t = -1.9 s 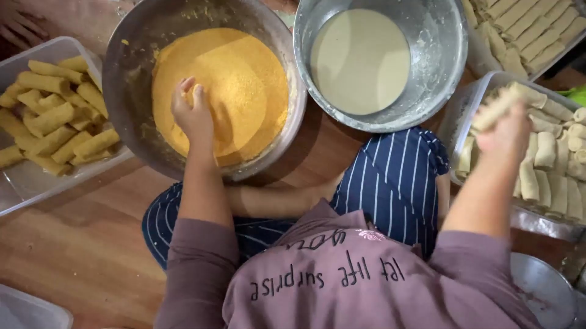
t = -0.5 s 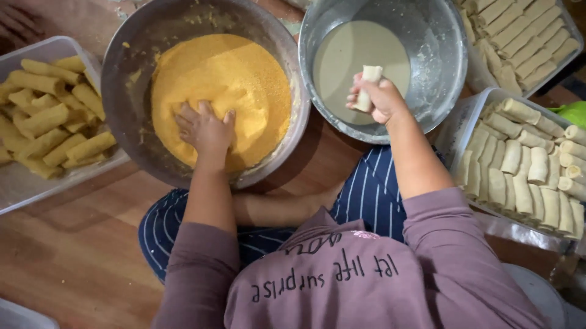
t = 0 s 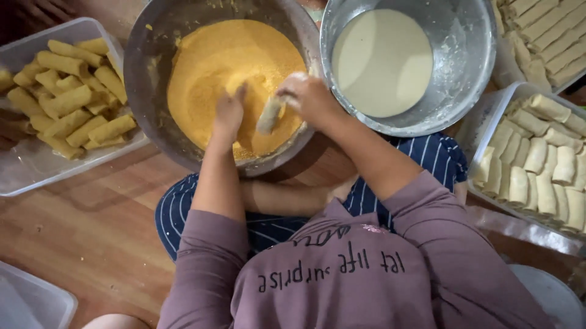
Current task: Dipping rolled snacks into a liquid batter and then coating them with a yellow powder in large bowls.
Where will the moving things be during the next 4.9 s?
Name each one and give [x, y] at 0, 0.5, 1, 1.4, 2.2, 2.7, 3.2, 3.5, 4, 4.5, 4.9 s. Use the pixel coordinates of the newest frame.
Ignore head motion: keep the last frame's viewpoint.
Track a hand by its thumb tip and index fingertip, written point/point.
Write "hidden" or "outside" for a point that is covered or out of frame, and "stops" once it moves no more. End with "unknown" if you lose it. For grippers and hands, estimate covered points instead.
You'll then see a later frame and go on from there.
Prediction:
rolled snack: [269, 115] [278, 115] [279, 97] [269, 119] [270, 71] [282, 36] stops
rolled snack: hidden [489, 159] [482, 149] [490, 158] [395, 74] [395, 75] [293, 107] [285, 102] [277, 106] [296, 107] [282, 80]
rolled snack: hidden hidden hidden hidden hidden hidden hidden hidden [530, 175] [540, 155] [406, 82]
left hand: [241, 87]/[242, 97] [271, 101]/[264, 94] [291, 116]/[264, 103] [273, 106]/[254, 91] [260, 83]/[248, 70] [280, 115]/[261, 87] [262, 103]/[247, 101] [286, 120]/[275, 92] [257, 94]/[253, 96] [290, 123]/[289, 95] [276, 92]/[273, 68]
right hand: [284, 99]/[280, 95] [522, 146]/[520, 144] [473, 154]/[489, 148] [498, 157]/[501, 156] [397, 68]/[392, 78] [383, 59]/[386, 63] [301, 114]/[291, 99] [393, 67]/[390, 62] [508, 173]/[521, 172] [532, 160]/[552, 151] [407, 85]/[412, 79]

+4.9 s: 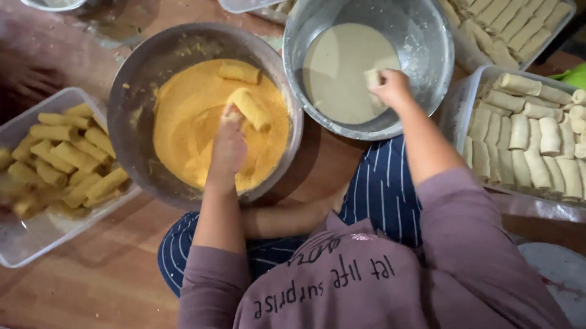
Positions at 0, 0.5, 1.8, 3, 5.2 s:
rolled snack: [249, 108] [248, 83] stops
rolled snack: [374, 87] [346, 84] [255, 134] [233, 90] [213, 81]
left hand: [243, 121]/[238, 99] [251, 121]/[242, 103] [246, 123]/[235, 115] [222, 101]/[220, 84] [253, 147]/[240, 133]
right hand: [374, 89]/[379, 82] [348, 78]/[342, 72] [485, 119]/[510, 114] [378, 86]/[377, 77] unknown

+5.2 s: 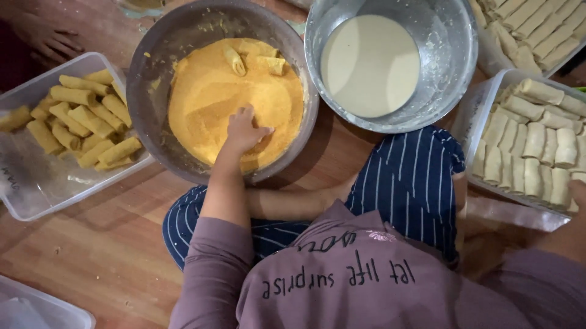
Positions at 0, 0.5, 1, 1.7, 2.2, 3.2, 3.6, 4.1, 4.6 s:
rolled snack: hidden [257, 121] [225, 71] stops
rolled snack: hidden [489, 85] [370, 79] [311, 93] [272, 117] [261, 115] [271, 114] [252, 103] [258, 44]
rolled snack: hidden hidden hidden hidden hidden [555, 173] [552, 141] [385, 70] [386, 65]
left hand: [270, 131]/[258, 115] [262, 126]/[251, 123] [240, 99]/[221, 84] [260, 117]/[251, 117] [232, 94]/[260, 95] [232, 105]/[225, 101] [272, 129]/[258, 107] [250, 109]/[247, 100] [262, 111]/[244, 96]

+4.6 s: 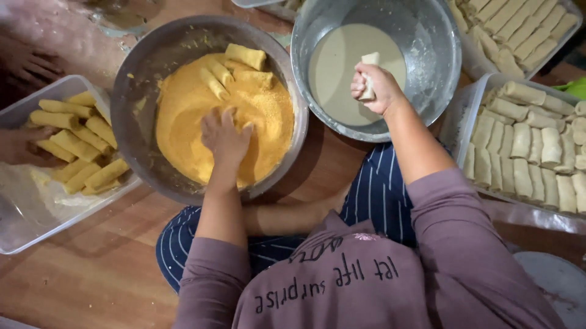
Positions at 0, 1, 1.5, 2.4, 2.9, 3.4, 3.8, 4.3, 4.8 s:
rolled snack: [369, 76] [244, 139] [255, 133] [252, 132] [248, 77] stops
rolled snack: hidden hidden [516, 169] [464, 103] [351, 97] [355, 84] [356, 75] [266, 139] [254, 134]
left hand: [253, 125]/[234, 112] [244, 127]/[225, 121] [218, 119]/[229, 120] [256, 139]/[244, 133] [230, 115]/[221, 103] [262, 135]/[251, 116] [251, 136]/[227, 132] [264, 136]/[252, 138] [228, 121]/[217, 123]
right hand: [361, 63]/[357, 67] [467, 98]/[476, 89] [517, 166]/[536, 171] [472, 103]/[469, 94] [351, 104]/[354, 93] [347, 78]/[346, 70] [343, 73]/[344, 65] [320, 94]/[312, 89] [481, 151]/[493, 157]

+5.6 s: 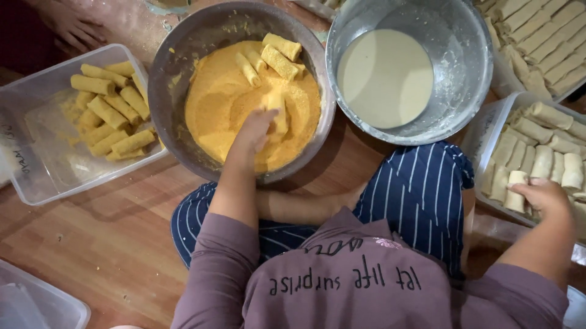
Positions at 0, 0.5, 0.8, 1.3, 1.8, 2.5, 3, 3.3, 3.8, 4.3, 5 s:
rolled snack: [277, 114] [269, 59] stops
rolled snack: [516, 190] [439, 88] [401, 83] [396, 78] [349, 83] [288, 120] [283, 116] [297, 114] [278, 118] [241, 58] [241, 58]
rolled snack: hidden hidden hidden hidden hidden hidden [525, 178] [507, 104] [393, 84] [394, 78] [294, 116]
left hand: [276, 109]/[269, 106] [246, 93]/[240, 90] [248, 92]/[235, 90] [258, 100]/[250, 97] [278, 110]/[258, 107] [283, 107]/[277, 106] [269, 105]/[281, 94] [292, 132]/[284, 106] [289, 111]/[276, 110] [292, 118]/[281, 101] [295, 129]/[288, 116]
right hand: [515, 189]/[528, 190] [441, 91]/[452, 82] [407, 90]/[407, 84] [398, 68]/[384, 74] [351, 95]/[350, 71] [516, 160]/[532, 167] [520, 184]/[530, 184] [513, 110]/[522, 98] [392, 90]/[399, 81] [396, 68]/[389, 71] [355, 91]/[352, 88]

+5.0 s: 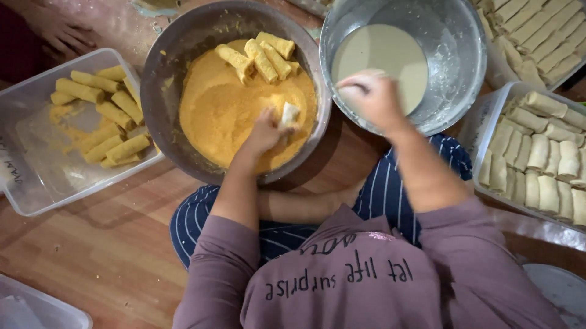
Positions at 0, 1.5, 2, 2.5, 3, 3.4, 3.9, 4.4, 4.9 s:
rolled snack: [288, 116] [196, 66] stops
rolled snack: hidden [435, 90] [393, 81] [387, 83] [283, 134] [269, 126] [270, 118] [271, 119] [204, 72]
rolled snack: hidden hidden hidden hidden hidden hidden hidden [540, 106] [387, 84]
left hand: [290, 129]/[282, 116] [238, 97]/[254, 93] [289, 110]/[288, 96] [275, 122]/[255, 117] [292, 137]/[283, 123] [267, 117]/[249, 106] [265, 122]/[263, 105] [272, 130]/[264, 114] [214, 96]/[198, 86]
right hand: [348, 90]/[345, 87] [436, 96]/[445, 85] [396, 76]/[395, 71] [385, 61]/[375, 79] [331, 100]/[319, 94] [530, 148]/[538, 150] [548, 161]/[547, 165] [542, 106]/[539, 105] [386, 90]/[395, 77]

